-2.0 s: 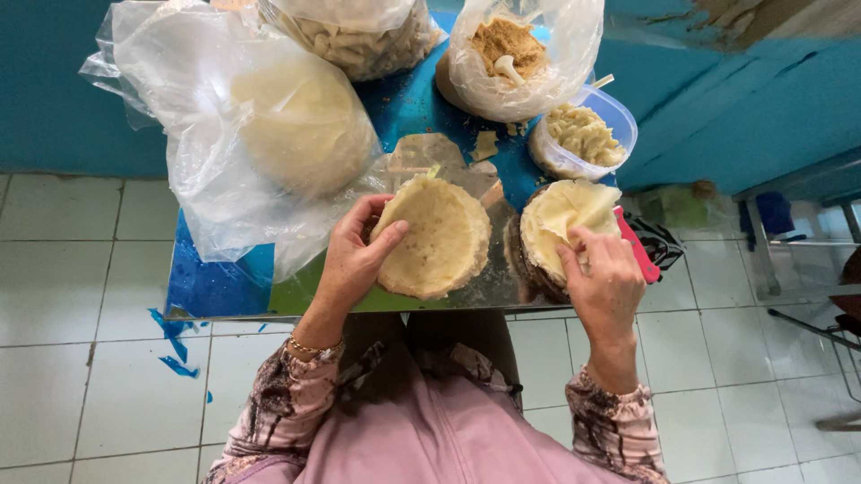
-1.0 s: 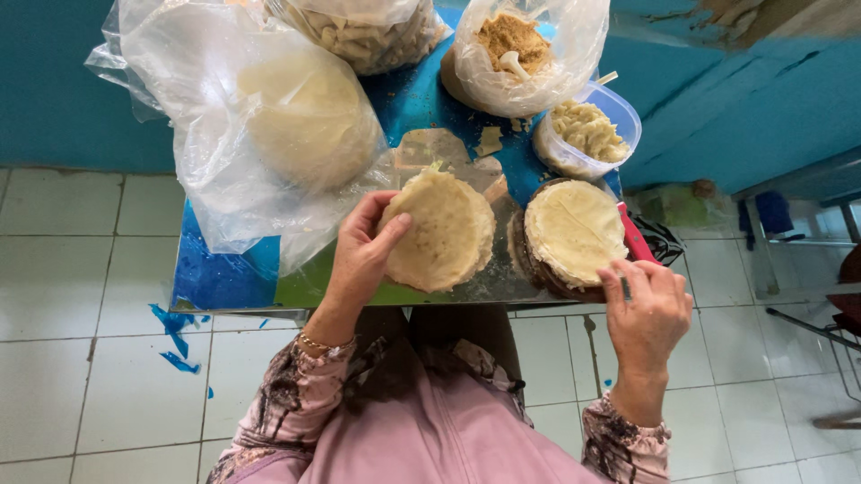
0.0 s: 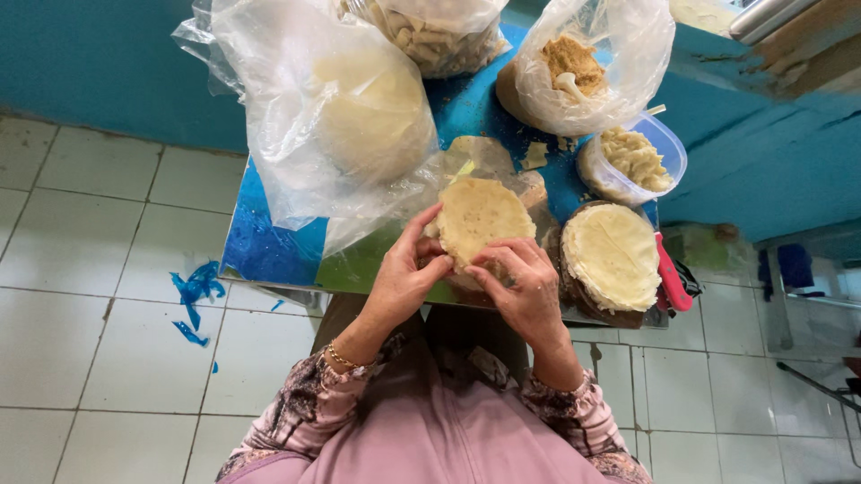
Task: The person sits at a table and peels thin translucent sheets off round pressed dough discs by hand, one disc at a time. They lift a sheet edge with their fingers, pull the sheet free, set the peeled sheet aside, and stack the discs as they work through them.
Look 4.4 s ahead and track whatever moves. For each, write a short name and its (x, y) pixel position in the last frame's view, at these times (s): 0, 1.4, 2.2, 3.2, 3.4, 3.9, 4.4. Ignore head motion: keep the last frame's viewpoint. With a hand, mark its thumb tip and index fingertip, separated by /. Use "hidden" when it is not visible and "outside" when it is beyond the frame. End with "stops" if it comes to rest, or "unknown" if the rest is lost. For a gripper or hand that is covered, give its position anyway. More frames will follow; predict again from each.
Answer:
thin round dough sheet: hidden (485, 227) (516, 230) (707, 228) (608, 243) (613, 245) (616, 248)
layered pressed dough disc: (484, 226) (470, 240) (481, 243) (424, 237) (426, 237) (439, 233) (430, 239)
left hand: (449, 261)/(439, 205) (461, 258)/(437, 188) (483, 238)/(477, 227) (415, 228)/(418, 211) (415, 228)/(417, 211) (433, 224)/(434, 207) (421, 228)/(423, 211)
right hand: (473, 271)/(483, 259) (497, 203)/(498, 204) (538, 199)/(552, 208) (728, 195)/(728, 208) (594, 260)/(600, 249) (609, 274)/(614, 267) (598, 286)/(595, 269)

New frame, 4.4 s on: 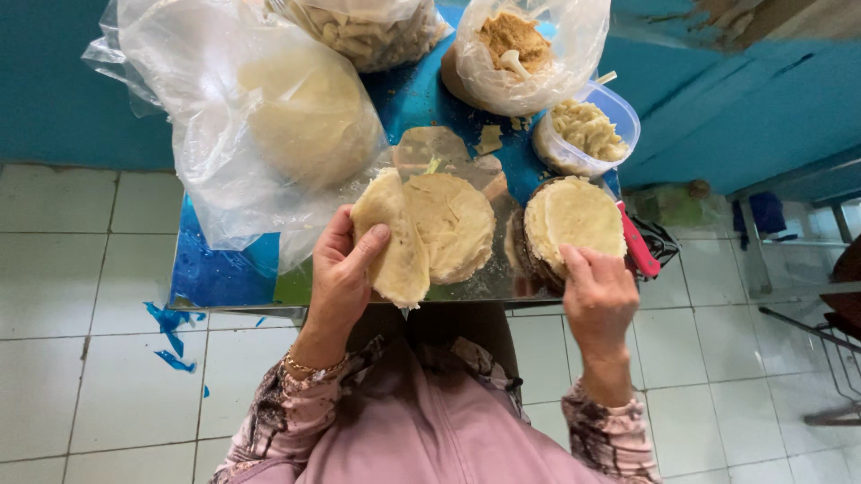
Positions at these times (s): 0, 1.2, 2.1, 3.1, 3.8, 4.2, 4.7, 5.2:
thin round dough sheet: (581, 222) (571, 231) (576, 215) (564, 234) stops
layered pressed dough disc: (393, 238) (397, 233) (400, 236) (446, 218) (444, 218) stops
left hand: (382, 228)/(382, 211) (387, 223)/(388, 206) (391, 226)/(392, 207) (408, 257)/(408, 231) (413, 260)/(412, 249) (429, 269)/(412, 245) (409, 239)/(403, 217) (409, 236)/(407, 215)
right hand: (569, 262)/(564, 245) (608, 211)/(614, 207) (550, 236)/(557, 228) (421, 270)/(433, 249) (431, 268)/(435, 251) (442, 257)/(434, 250) (444, 240)/(439, 232) (438, 220)/(440, 218)

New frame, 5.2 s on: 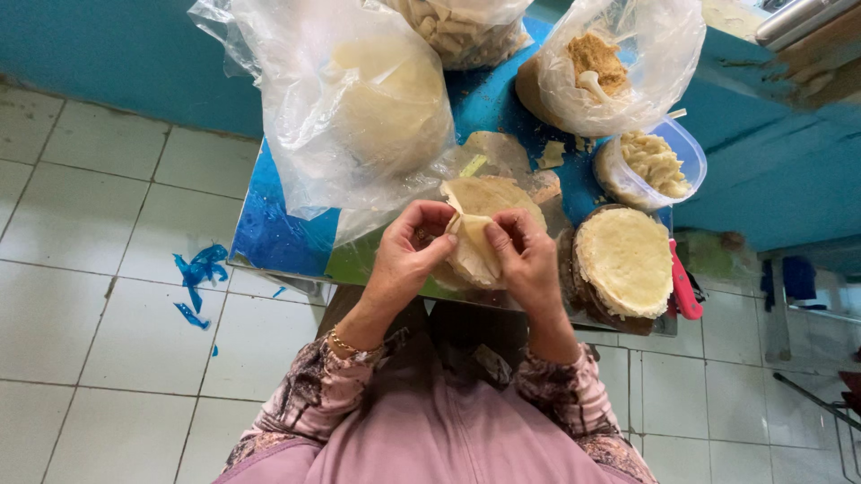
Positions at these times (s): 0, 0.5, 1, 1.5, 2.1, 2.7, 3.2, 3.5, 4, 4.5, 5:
thin round dough sheet: (478, 235) (488, 237) (513, 219) (556, 220) (660, 211) (627, 260) stops
thin round dough sheet: hidden hidden hidden hidden hidden (484, 243) (484, 245) (484, 245) (487, 246) (491, 253) (509, 240)
layered pressed dough disc: (484, 226) (476, 235) (496, 236) (501, 226) (500, 229) (499, 208) stops
left hand: (455, 237)/(456, 216) (462, 239)/(461, 212) (503, 221)/(497, 209) (462, 208)/(464, 203) (452, 200)/(447, 192) (471, 241)/(470, 229) (475, 239)/(471, 230) (480, 250)/(473, 236) (482, 255)/(481, 249) (479, 252)/(475, 244) (506, 252)/(501, 242)
right hand: (486, 226)/(487, 224) (502, 217)/(511, 215) (509, 221)/(535, 212) (591, 195)/(594, 202) (717, 200)/(708, 214) (497, 235)/(488, 232) (489, 265)/(491, 247) (495, 256)/(489, 253) (492, 254)/(499, 246) (505, 249)/(506, 245) (496, 264)/(514, 244)

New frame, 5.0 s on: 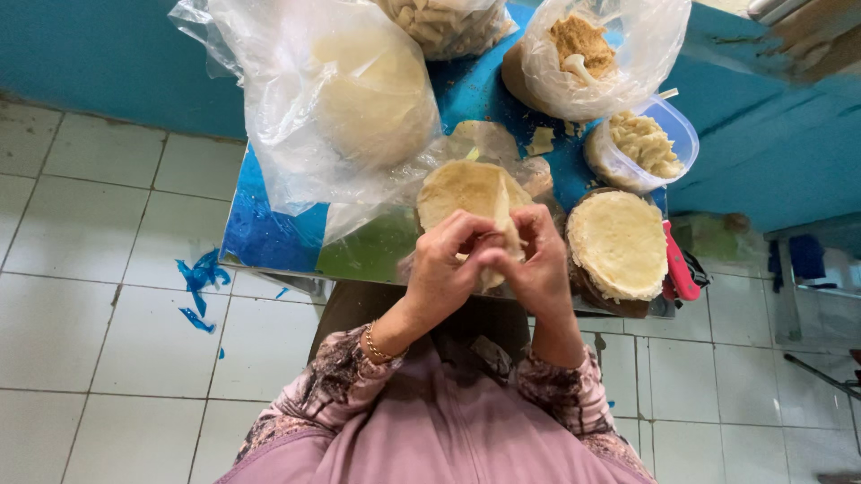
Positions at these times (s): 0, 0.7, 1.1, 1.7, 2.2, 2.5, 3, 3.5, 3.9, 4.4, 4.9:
thin round dough sheet: hidden hidden hidden hidden (549, 238) (572, 228) (609, 229) (626, 232) (716, 211) (656, 206) (659, 216)
thin round dough sheet: (500, 229) (494, 236) (496, 242) (503, 245) (478, 239) (448, 226) (385, 229) (387, 227) (392, 231) (396, 232) (423, 234)
left hand: (498, 240)/(492, 231) (494, 211)/(490, 205) (488, 221)/(491, 219) (502, 214)/(506, 211) (456, 210)/(462, 211) (389, 195)/(398, 201) (370, 197)/(379, 209) (374, 196)/(381, 206) (378, 198)/(385, 210) (386, 205)/(393, 214) (422, 215)/(426, 226)
right hand: (488, 253)/(505, 232) (502, 228)/(521, 214) (518, 207)/(522, 202) (547, 236)/(540, 227) (549, 220)/(557, 224) (601, 203)/(610, 210) (615, 198)/(619, 192) (640, 228)/(649, 220) (741, 191)/(740, 198) (592, 254)/(607, 228) (589, 266)/(599, 256)

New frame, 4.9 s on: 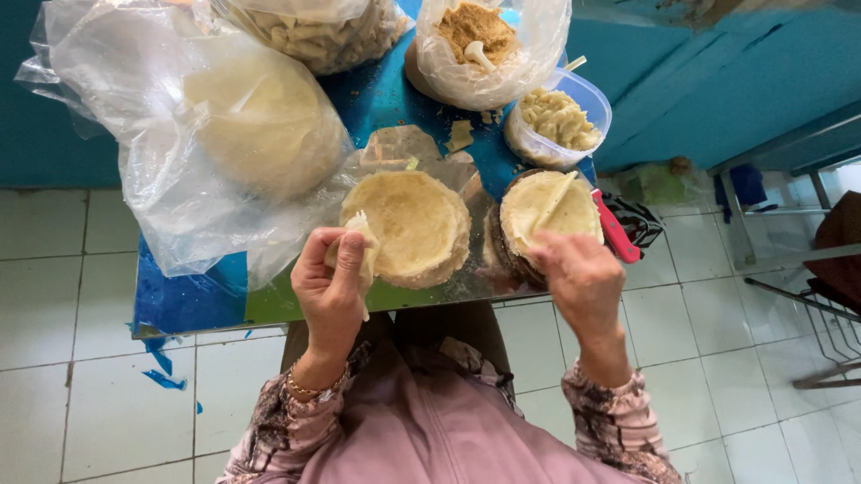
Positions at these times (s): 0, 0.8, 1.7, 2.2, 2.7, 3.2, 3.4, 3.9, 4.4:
thin round dough sheet: (550, 212) (554, 226) (548, 235) (561, 229) (561, 229) hidden hidden hidden hidden
thin round dough sheet: (358, 255) (463, 248) (451, 241) (450, 242) (537, 272) (572, 222) (559, 223) (552, 224) (559, 223)
left hand: (352, 237)/(360, 246) (468, 234)/(470, 239) (455, 213)/(460, 216) (449, 217)/(458, 222) (542, 218)/(554, 223) (549, 199)/(545, 184) (539, 215)/(523, 164) (523, 241)/(531, 230) (424, 260)/(418, 250)
right hand: (533, 249)/(541, 236) (594, 210)/(603, 206) (529, 219)/(526, 209) (543, 210)/(536, 190) (606, 276)/(551, 231) (602, 225)/(628, 196) (575, 219)/(601, 186) (579, 226)/(589, 218) (458, 259)/(453, 246)

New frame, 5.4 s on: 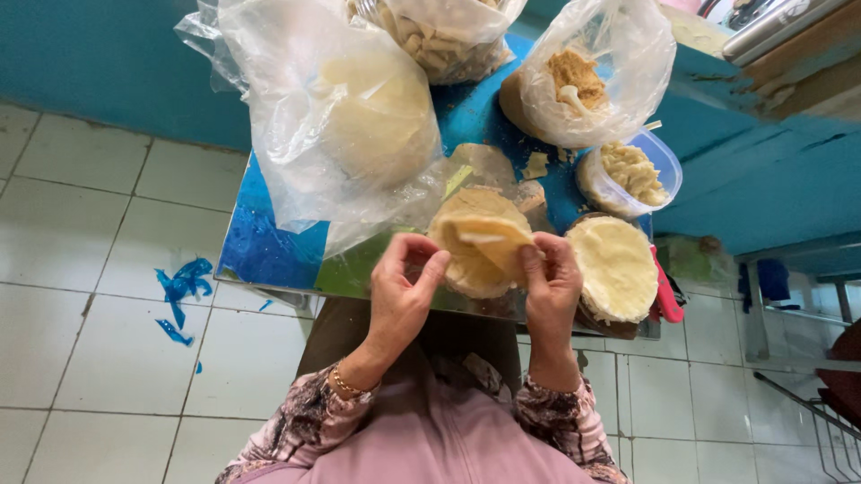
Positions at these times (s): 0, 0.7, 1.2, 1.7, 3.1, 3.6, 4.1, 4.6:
thin round dough sheet: (487, 245) (485, 252) (502, 269) (475, 255) (461, 291) (483, 279) (500, 267) (498, 268)
left hand: (447, 255)/(440, 248) (462, 259)/(459, 259) (497, 235)/(495, 238) (415, 211)/(420, 218) (498, 241)/(485, 230) (489, 275)/(485, 247) (504, 264)/(490, 247) (513, 294)/(515, 258)
right hand: (523, 249)/(524, 242) (516, 237)/(511, 235) (498, 258)/(517, 238) (535, 244)/(539, 239) (480, 273)/(479, 242) (506, 289)/(509, 262) (551, 258)/(541, 255) (526, 261)/(526, 255)

